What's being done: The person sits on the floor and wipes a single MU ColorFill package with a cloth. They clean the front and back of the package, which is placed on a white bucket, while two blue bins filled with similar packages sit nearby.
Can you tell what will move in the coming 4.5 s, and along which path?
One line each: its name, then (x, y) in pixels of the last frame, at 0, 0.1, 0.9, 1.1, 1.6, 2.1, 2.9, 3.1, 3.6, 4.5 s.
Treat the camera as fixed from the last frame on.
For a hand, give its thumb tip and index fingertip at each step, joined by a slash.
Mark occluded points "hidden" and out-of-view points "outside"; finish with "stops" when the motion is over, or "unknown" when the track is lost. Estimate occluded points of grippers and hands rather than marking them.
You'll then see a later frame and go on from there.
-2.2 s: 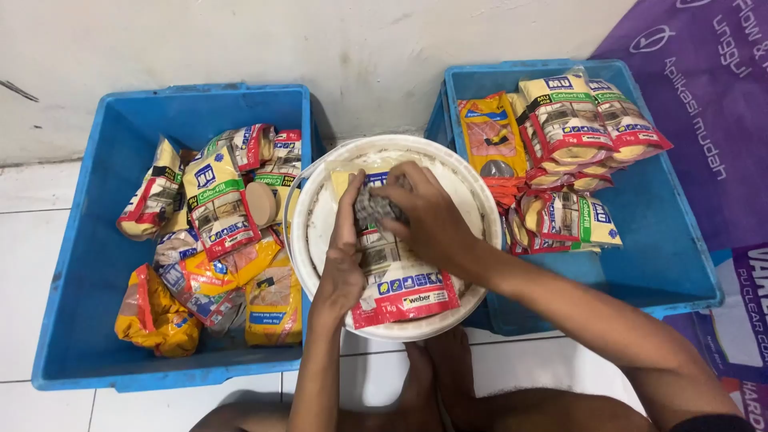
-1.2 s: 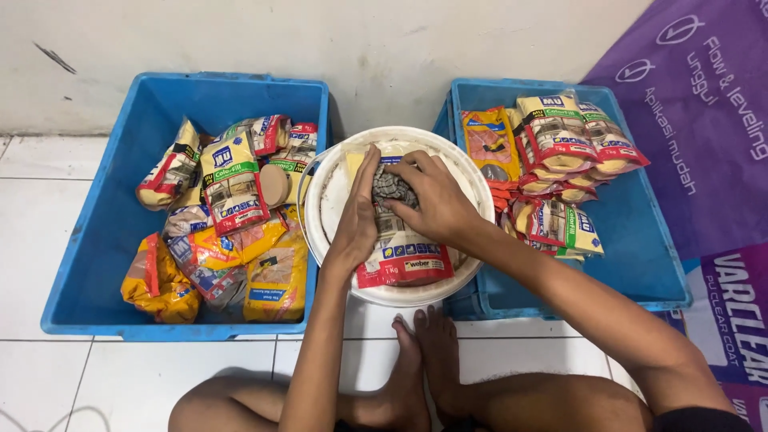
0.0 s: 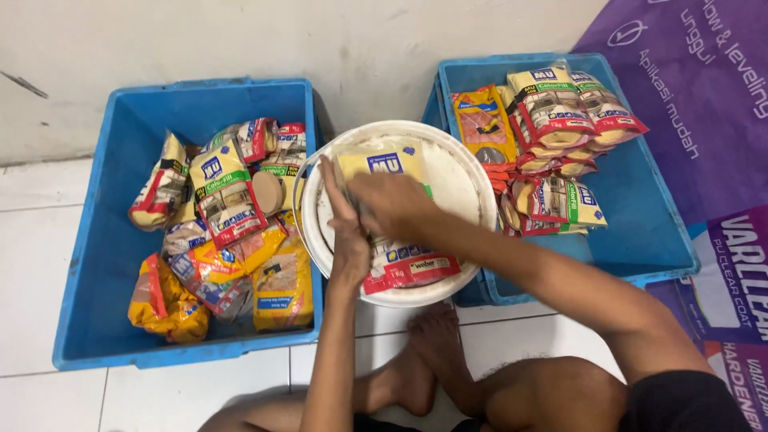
grey checkered cloth: (355, 204) (365, 214) (355, 154) (342, 152) (334, 133) (335, 149) (390, 191) (409, 237) (393, 135) (415, 150)
MU ColorFill package: (396, 221) (396, 219) (387, 224) (385, 217) (387, 213) (385, 208) (395, 222) (392, 207) (403, 205) (408, 213)
left hand: (325, 219)/(322, 152) (321, 229)/(317, 152) (317, 218)/(323, 153) (330, 222)/(320, 155) (331, 215)/(317, 158) (333, 203)/(321, 155) (344, 219)/(326, 159) (334, 207)/(330, 148) (361, 203)/(350, 153) (413, 202)/(388, 169)
right hand: (357, 214)/(348, 185) (363, 228)/(357, 195) (353, 170)/(353, 147) (348, 165)/(337, 142) (342, 143)/(330, 117) (356, 157)/(334, 134) (390, 207)/(391, 174) (415, 263)/(414, 233) (387, 141)/(404, 131) (403, 154)/(419, 142)

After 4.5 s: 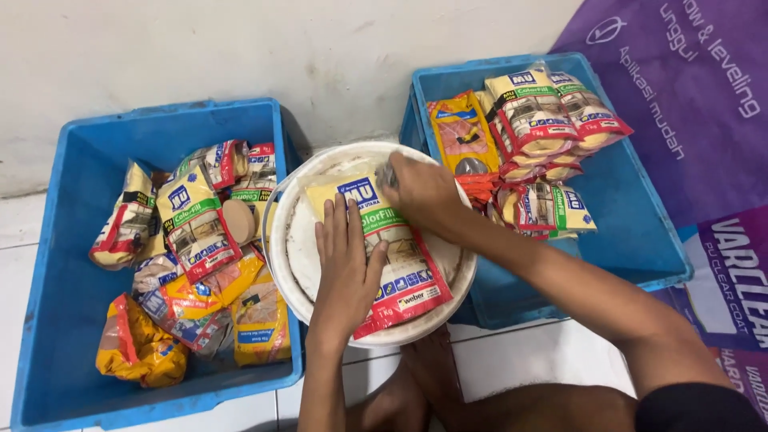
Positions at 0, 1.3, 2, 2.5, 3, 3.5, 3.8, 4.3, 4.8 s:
grey checkered cloth: (386, 175) (326, 174) (336, 174) (342, 175) (344, 171) (407, 168) (371, 163) (324, 190) (328, 173)
left hand: (384, 239)/(356, 201) (383, 240)/(349, 198) (382, 243)/(342, 199) stops
right hand: (374, 180)/(390, 166) (328, 182)/(329, 167) (340, 182)/(347, 168) (337, 183)/(348, 170) (344, 181)/(356, 172) (365, 172)/(367, 171) (386, 162)/(389, 157) (334, 195)/(320, 182) (344, 178)/(329, 163)

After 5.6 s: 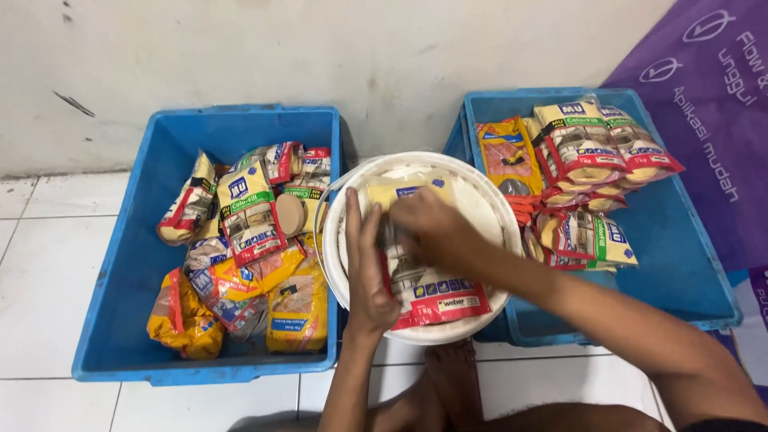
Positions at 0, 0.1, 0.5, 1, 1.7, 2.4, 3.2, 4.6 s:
grey checkered cloth: (394, 236) (379, 187) (394, 272) (406, 250) (404, 275) (402, 323) (366, 301) (445, 223)
left hand: (378, 311)/(377, 204) (390, 300)/(386, 200) (380, 289)/(361, 184) (405, 278)/(370, 192) (369, 282)/(374, 198) (344, 271)/(392, 203) (270, 287)/(312, 192) (444, 283)/(414, 236)
right hand: (402, 239)/(389, 219) (393, 205)/(380, 174) (397, 301)/(399, 291) (404, 260)/(388, 245) (419, 286)/(404, 262) (414, 325)/(405, 318) (379, 308)/(367, 299) (445, 236)/(460, 236)

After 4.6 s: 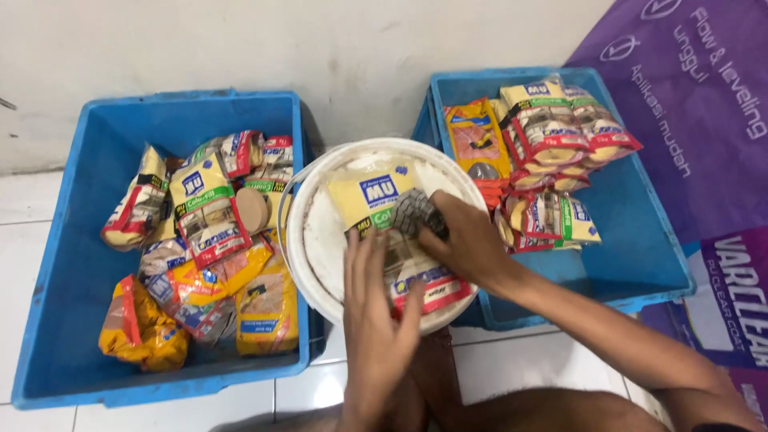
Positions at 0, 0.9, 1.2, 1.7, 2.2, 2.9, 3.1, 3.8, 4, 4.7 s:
grey checkered cloth: (416, 214) (422, 167) (416, 210) (407, 218) (386, 159) (351, 164) (357, 163) (389, 157) (390, 161) (397, 165)
left hand: (418, 279)/(384, 231) (420, 262)/(391, 212) (419, 262)/(390, 212) (414, 258)/(383, 208) (413, 258)/(392, 211) (413, 262)/(390, 214) (414, 264)/(391, 215) (418, 270)/(390, 219) stops
right hand: (417, 228)/(432, 227) (422, 179)/(432, 159) (420, 230)/(420, 204) (410, 237)/(402, 202) (371, 169)/(390, 152) (347, 173)/(346, 151) (356, 174)/(356, 152) (393, 174)/(387, 150) (395, 176)/(388, 150) (404, 180)/(397, 155)

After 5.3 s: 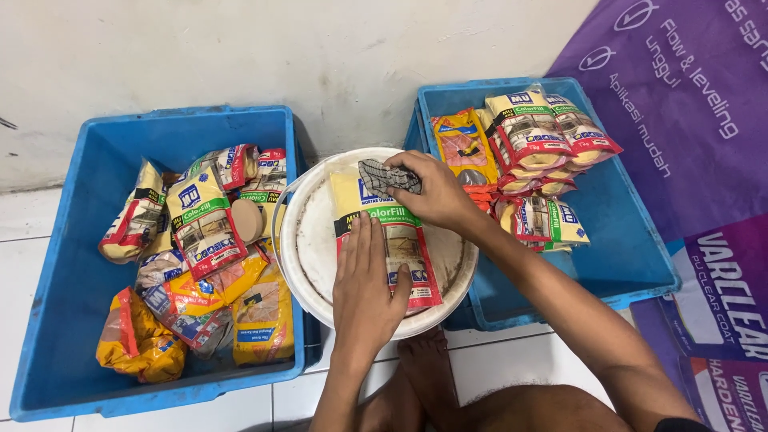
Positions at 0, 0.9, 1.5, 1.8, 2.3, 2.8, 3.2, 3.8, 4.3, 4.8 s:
grey checkered cloth: (386, 178) (395, 210) (387, 237) (377, 172) (361, 211) (361, 215) (355, 209) (362, 205) (380, 262) (403, 175)
left hand: (405, 270)/(376, 223) (402, 267)/(378, 222) (436, 282)/(376, 218) (435, 280)/(374, 216) (421, 292)/(354, 218) (379, 297)/(339, 217) (369, 303)/(329, 220) (369, 303)/(340, 219) (367, 301)/(340, 217) (372, 293)/(344, 216)
right hand: (392, 192)/(386, 169) (395, 225)/(399, 213) (402, 253)/(393, 231) (391, 185)/(384, 163) (369, 228)/(352, 213) (366, 226)/(357, 209) (357, 224)/(355, 203) (367, 219)/(362, 202) (383, 285)/(386, 265) (401, 189)/(407, 177)

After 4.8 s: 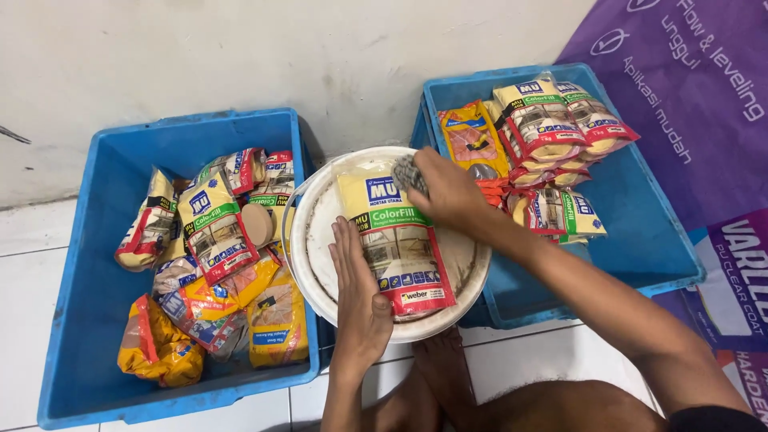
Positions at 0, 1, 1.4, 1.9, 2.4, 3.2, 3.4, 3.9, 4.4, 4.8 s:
grey checkered cloth: (409, 175) (344, 195) (345, 202) (343, 262) (331, 245) (340, 287) (347, 293) (355, 280) (355, 174) (366, 162)
left hand: (381, 302)/(350, 221) (354, 318)/(316, 231) (352, 318)/(317, 232) (348, 316)/(311, 233) (341, 321)/(307, 235) (302, 357)/(273, 254) (267, 358)/(246, 239) (313, 327)/(287, 213) (454, 290)/(407, 225) (446, 279)/(414, 231)
right hand: (407, 189)/(413, 177) (344, 208)/(342, 183) (354, 215)/(346, 188) (351, 270)/(348, 261) (346, 245)/(343, 234) (354, 299)/(349, 291) (367, 305)/(355, 298) (363, 287)/(356, 280) (356, 182)/(359, 166) (358, 173)/(374, 159)

